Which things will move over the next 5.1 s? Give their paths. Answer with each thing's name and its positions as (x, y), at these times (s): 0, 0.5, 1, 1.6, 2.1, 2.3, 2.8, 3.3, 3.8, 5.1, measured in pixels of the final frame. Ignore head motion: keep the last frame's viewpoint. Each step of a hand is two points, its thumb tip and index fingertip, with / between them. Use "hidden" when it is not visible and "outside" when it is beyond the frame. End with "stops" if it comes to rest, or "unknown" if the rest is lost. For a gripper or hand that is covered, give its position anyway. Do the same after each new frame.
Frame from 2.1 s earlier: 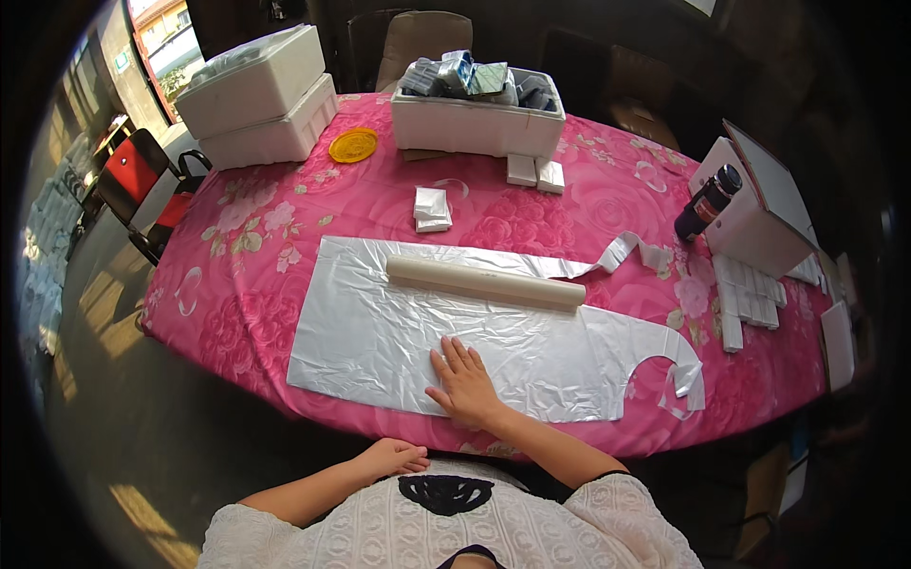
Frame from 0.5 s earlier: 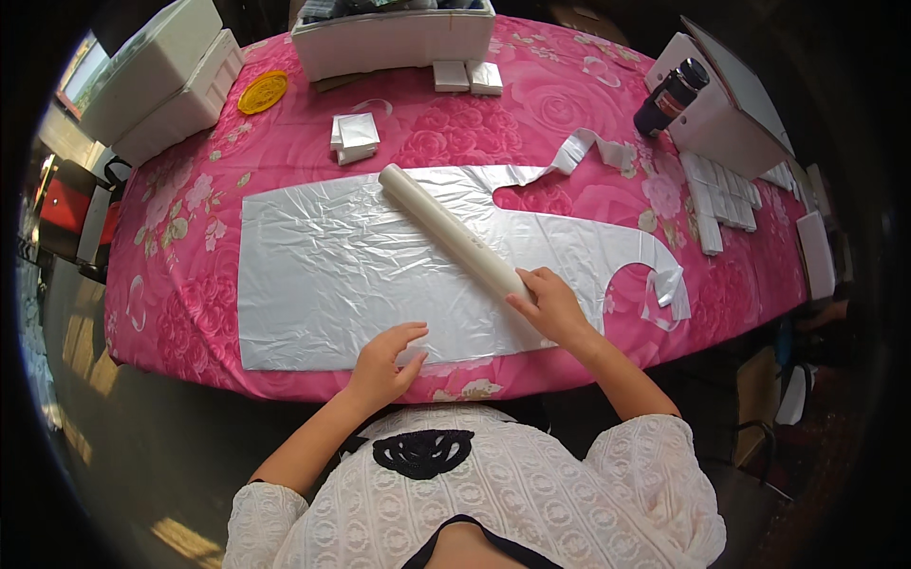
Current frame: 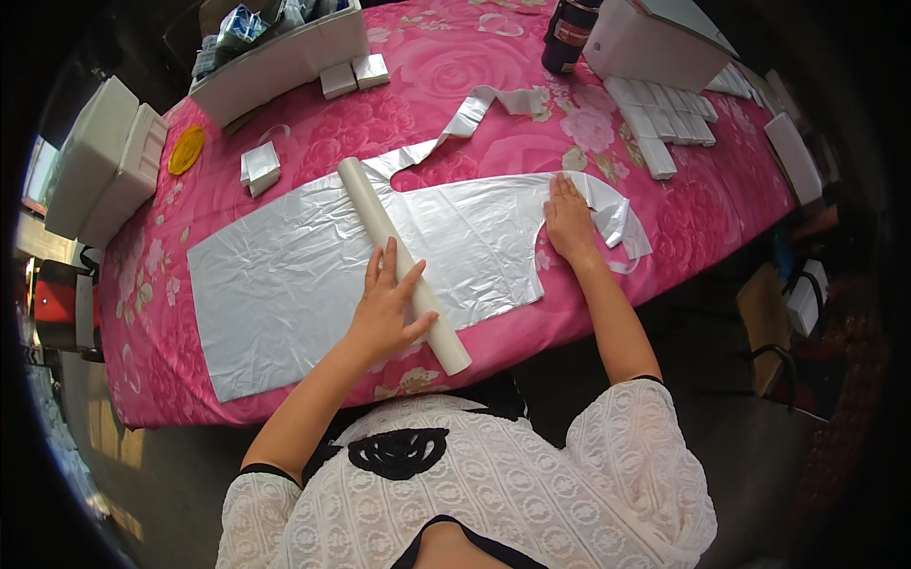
long cream rolling tube: (404, 263) (415, 264) (417, 263) (416, 263) (412, 265) (412, 265) (413, 265) (391, 273) (369, 276) (387, 281)
white plastic apron: (399, 267) (399, 266) (405, 263) (399, 266) (399, 264) (398, 265) (402, 262) (402, 262) (402, 262) (381, 284)
left hand: (430, 317)/(422, 266) (440, 320)/(439, 273) (441, 319)/(442, 272) (445, 324)/(445, 280) (441, 325)/(441, 282) (441, 325)/(439, 283) (443, 324)/(444, 281) (417, 323)/(413, 295) (396, 320)/(393, 297) (368, 309)/(373, 316)
right hand: (547, 204)/(554, 179) (563, 202)/(571, 201) (585, 199)/(604, 181) (445, 138)/(455, 149) (514, 109)/(512, 106) (552, 102)/(549, 103) (459, 209)/(461, 178) (590, 195)/(603, 176) (492, 227)/(499, 195) (385, 359)/(387, 333)

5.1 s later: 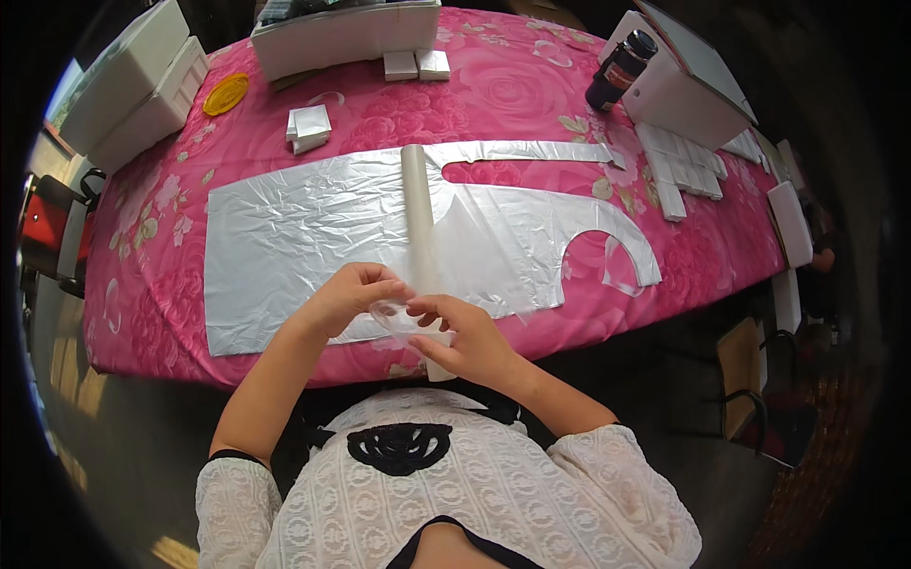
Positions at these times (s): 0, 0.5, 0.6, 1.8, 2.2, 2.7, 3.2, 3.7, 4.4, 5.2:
long cream rolling tube: (424, 262) (426, 262) (432, 264) (440, 267) (440, 267) (440, 267) (440, 267) (412, 274) (241, 293) (292, 228)
white plastic apron: (420, 263) (351, 264) (345, 265) (352, 250) (331, 259) (322, 261) (337, 260) (316, 264) (247, 284) (299, 204)
left hand: (401, 285)/(402, 294) (229, 288)/(229, 283) (215, 278)/(218, 268) (426, 284)/(418, 241) (404, 260)/(393, 234) (325, 238)/(311, 212) (285, 253)/(261, 240) (162, 320)/(149, 316) (251, 366)/(233, 352) (323, 360)/(319, 337)
right hand: (415, 336)/(421, 310) (434, 368)/(459, 368) (445, 367)/(468, 368) (538, 117)/(525, 114) (295, 251)/(293, 192) (310, 266)/(300, 217) (616, 153)/(600, 157) (401, 316)/(383, 275) (247, 318)/(230, 290) (260, 231)/(279, 204)

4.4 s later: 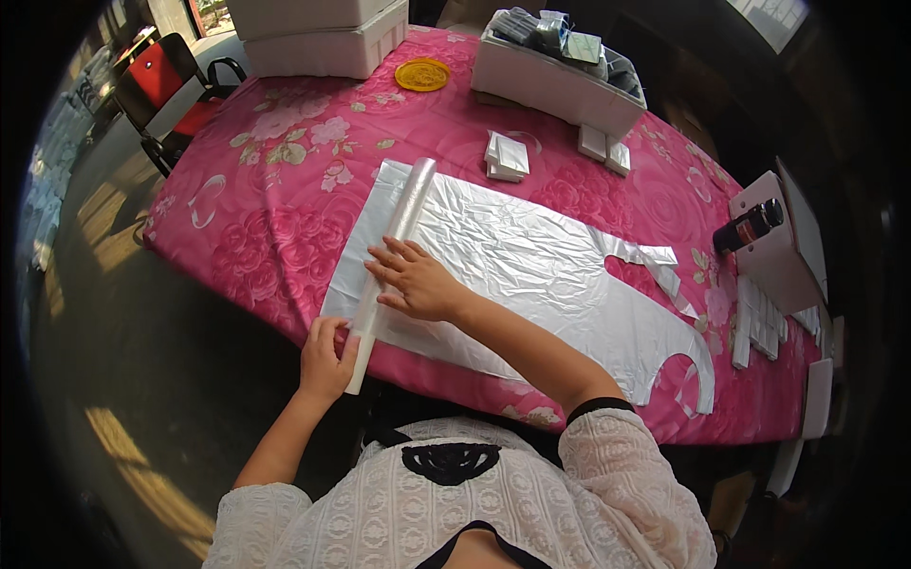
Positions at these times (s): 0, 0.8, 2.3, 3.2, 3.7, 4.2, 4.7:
long cream rolling tube: (384, 273) (504, 254) (463, 366) (434, 402) (529, 323) (544, 326) (561, 345)
white plastic apron: (387, 266) (511, 235) (490, 341) (569, 311) (535, 303) (542, 305) (526, 311)
left hand: (354, 343)/(342, 321) (468, 379)/(456, 353) (428, 412)/(424, 413) (367, 428)/(372, 418) (504, 388)/(524, 344) (503, 424)/(527, 372) (498, 417)/(530, 381)
right hand: (379, 299)/(369, 263) (483, 244)/(489, 223) (560, 276)/(556, 280) (641, 269)/(639, 274) (577, 250)/(577, 250) (557, 352)/(562, 324) (586, 366)/(581, 337)

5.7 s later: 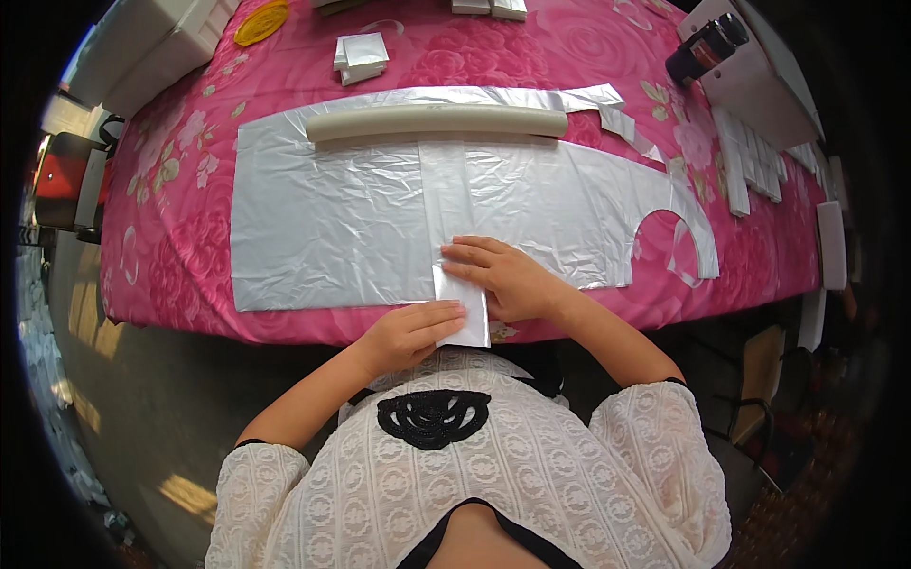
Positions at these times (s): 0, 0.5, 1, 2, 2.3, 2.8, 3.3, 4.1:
white plastic apron: (453, 256) (454, 247) (447, 200) (448, 198) (452, 229) (444, 227) (453, 215) (431, 201)
left hand: (438, 345)/(461, 321) (437, 286)/(446, 247) (455, 268)/(450, 217) (435, 249)/(439, 240) (436, 284)/(444, 268) (432, 259)/(424, 231) (468, 255)/(450, 188) (390, 341)/(399, 340)
right hand: (480, 289)/(449, 267) (475, 260)/(469, 249) (470, 219)/(474, 230) (475, 216)/(455, 188) (481, 238)/(459, 231) (471, 236)/(468, 232) (470, 219)/(475, 226) (401, 236)/(401, 191)

